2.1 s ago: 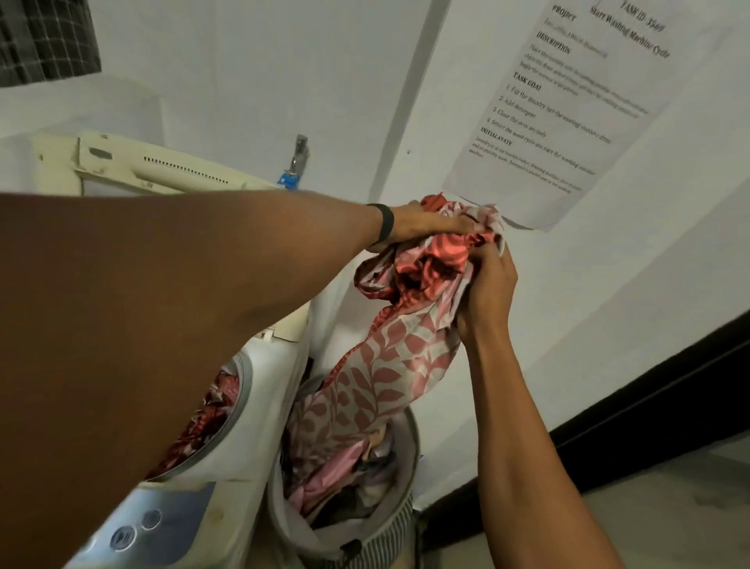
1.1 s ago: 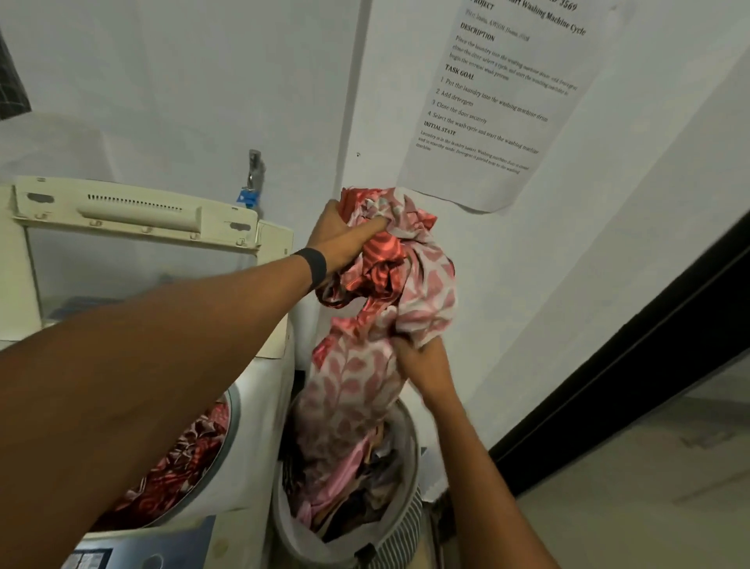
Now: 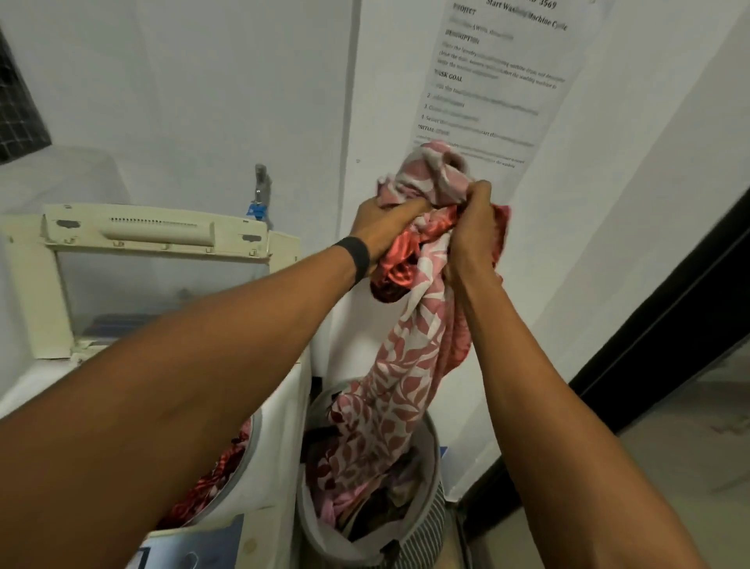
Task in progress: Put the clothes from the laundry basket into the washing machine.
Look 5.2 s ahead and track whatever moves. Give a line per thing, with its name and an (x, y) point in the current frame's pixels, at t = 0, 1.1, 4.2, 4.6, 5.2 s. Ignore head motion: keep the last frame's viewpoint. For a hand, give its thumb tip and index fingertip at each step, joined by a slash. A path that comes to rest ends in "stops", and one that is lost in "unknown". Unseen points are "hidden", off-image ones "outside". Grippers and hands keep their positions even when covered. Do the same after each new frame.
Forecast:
red and white leaf-patterned cloth: (416, 317) (423, 318) (179, 466) (201, 459) (186, 483)
left hand: (432, 205)/(420, 209) (457, 244)/(420, 220) (153, 427)/(153, 424) (186, 462)/(181, 430) (179, 449)/(169, 435)
right hand: (467, 185)/(452, 198) (468, 229)/(459, 216) (190, 446)/(213, 418) (183, 473)/(195, 466) (196, 459)/(212, 441)

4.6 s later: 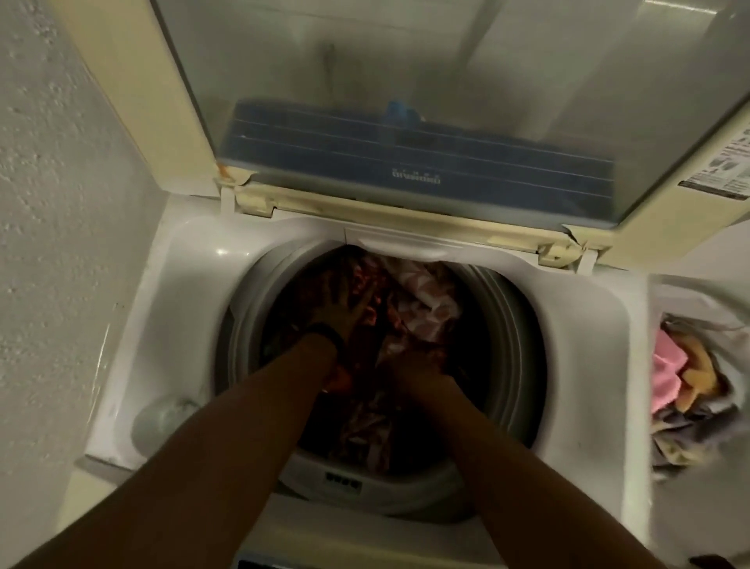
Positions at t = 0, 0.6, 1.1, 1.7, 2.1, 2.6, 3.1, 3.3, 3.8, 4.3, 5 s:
red and white leaf-patterned cloth: (398, 334) (385, 362) (431, 358) stops
pink satin curtain with eyelets: (667, 368) (667, 368) (667, 368) (667, 368) (673, 383) outside outside outside outside outside outside
left hand: (382, 336)/(364, 286) (378, 327)/(354, 295) (561, 345)/(553, 298) outside (662, 390)/(651, 359) outside outside outside outside outside outside
right hand: (394, 368)/(399, 351) (401, 344)/(410, 315) (614, 396)/(639, 332) (712, 408)/(698, 378) (688, 390)/(686, 389) outside outside outside outside outside outside

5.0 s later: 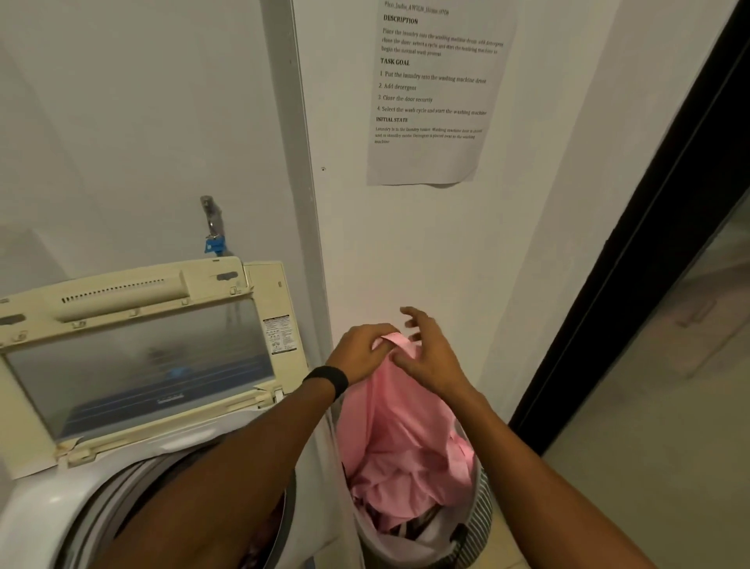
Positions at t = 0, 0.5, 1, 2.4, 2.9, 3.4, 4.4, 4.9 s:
pink satin curtain with eyelets: (398, 434) (396, 408) (398, 427) (403, 416) (391, 412) (387, 411) (390, 391) (392, 368)
left hand: (390, 339)/(401, 341) (355, 310)/(367, 311) (396, 310)/(410, 322) (425, 320)/(412, 319) (354, 278)/(363, 282) (383, 290)/(392, 303) (398, 298)/(397, 307) (433, 295)/(421, 275)
right hand: (393, 355)/(398, 321) (426, 328)/(425, 338) (398, 317)/(395, 339) (423, 300)/(430, 328) (433, 358)/(432, 363) (398, 314)/(412, 342) (424, 312)/(417, 310) (428, 254)/(426, 263)

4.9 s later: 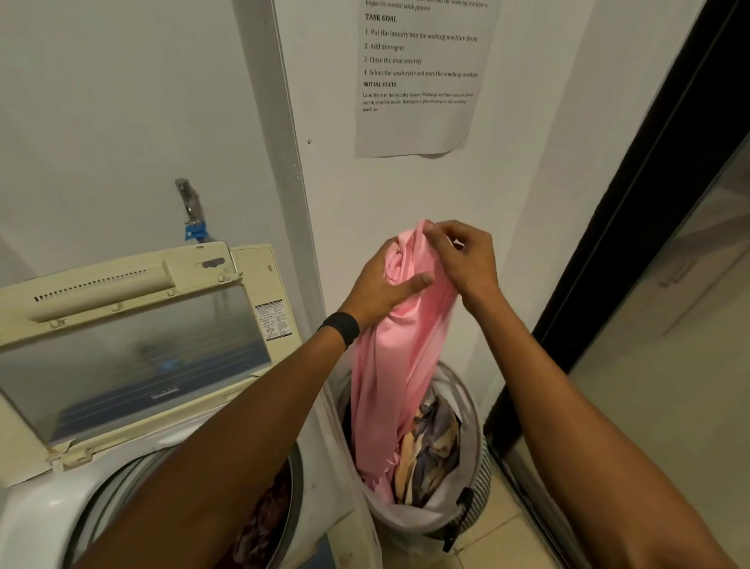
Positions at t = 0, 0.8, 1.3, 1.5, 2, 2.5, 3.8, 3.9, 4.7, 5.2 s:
pink satin curtain with eyelets: (396, 346) (395, 355) (387, 358) (393, 355) (398, 362) (402, 354) (396, 339) (398, 340) (397, 349) (399, 348)
left hand: (433, 269)/(418, 250) (424, 272)/(399, 258) (408, 251)/(402, 264) (399, 261)/(382, 277) (396, 247)/(392, 258) (400, 252)/(399, 255) (383, 241)/(379, 251) (395, 230)/(389, 240) (373, 239)/(370, 247) (397, 233)/(397, 239)
right hand: (426, 227)/(423, 237) (432, 240)/(436, 263) (415, 329)/(412, 332) (458, 289)/(450, 298) (407, 268)/(422, 253) (430, 240)/(429, 256) (443, 223)/(434, 223) (414, 227)/(424, 225) (441, 251)/(437, 257) (404, 255)/(417, 242)

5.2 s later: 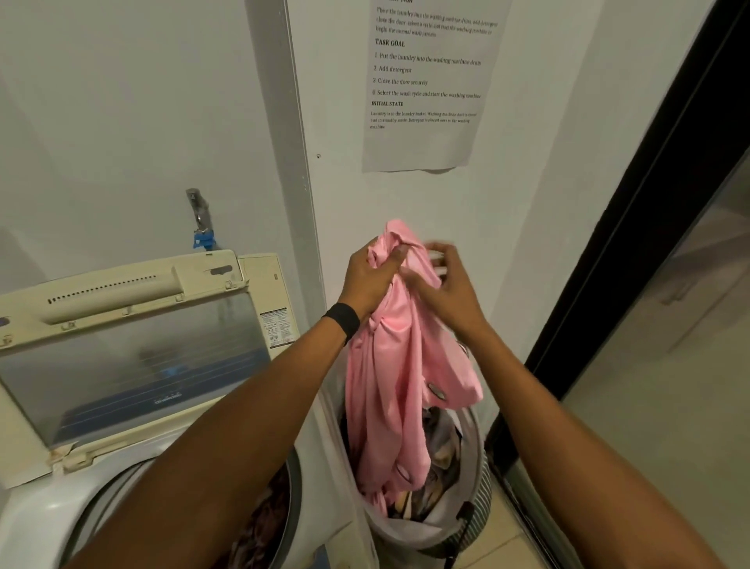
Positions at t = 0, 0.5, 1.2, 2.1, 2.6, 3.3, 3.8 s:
pink satin curtain with eyelets: (401, 358) (412, 343) (403, 327) (420, 371) (409, 339) (423, 336) (407, 342)
left hand: (401, 245)/(401, 250) (401, 243)/(388, 252) (430, 197)/(423, 206) (423, 273)/(408, 247) (378, 230)/(363, 214) (421, 264)/(401, 248) (396, 240)/(377, 228)
right hand: (407, 266)/(421, 254) (450, 254)/(459, 253) (360, 355)/(388, 315) (428, 260)/(413, 236) (443, 323)/(436, 316) (429, 257)/(418, 243) (420, 345)/(421, 339)

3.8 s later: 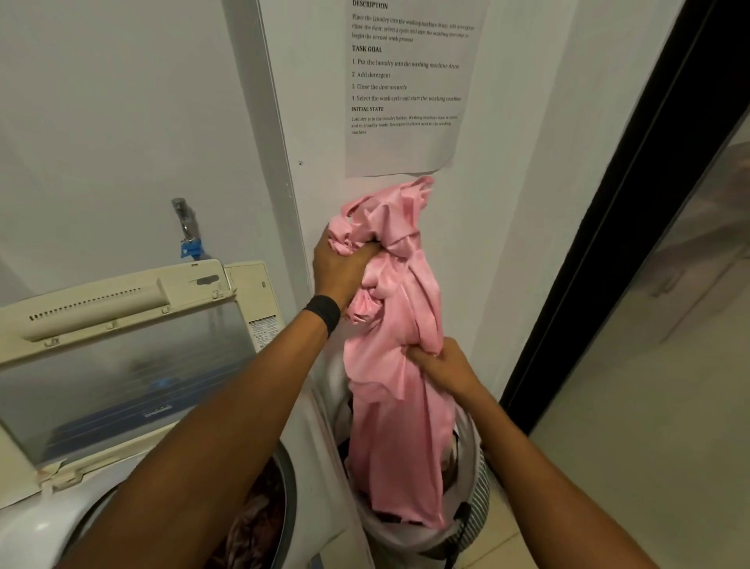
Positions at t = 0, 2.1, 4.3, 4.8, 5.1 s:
pink satin curtain with eyelets: (396, 346) (256, 386) (213, 545) (187, 534) (187, 534)
left hand: (380, 244)/(362, 233) (239, 395)/(208, 374) (221, 542)/(207, 490) (278, 429)/(273, 406) (369, 397)/(368, 382)
right hand: (410, 349)/(411, 342) (294, 360)/(280, 362) (234, 546)/(238, 513) (280, 442)/(288, 406) (383, 403)/(379, 385)

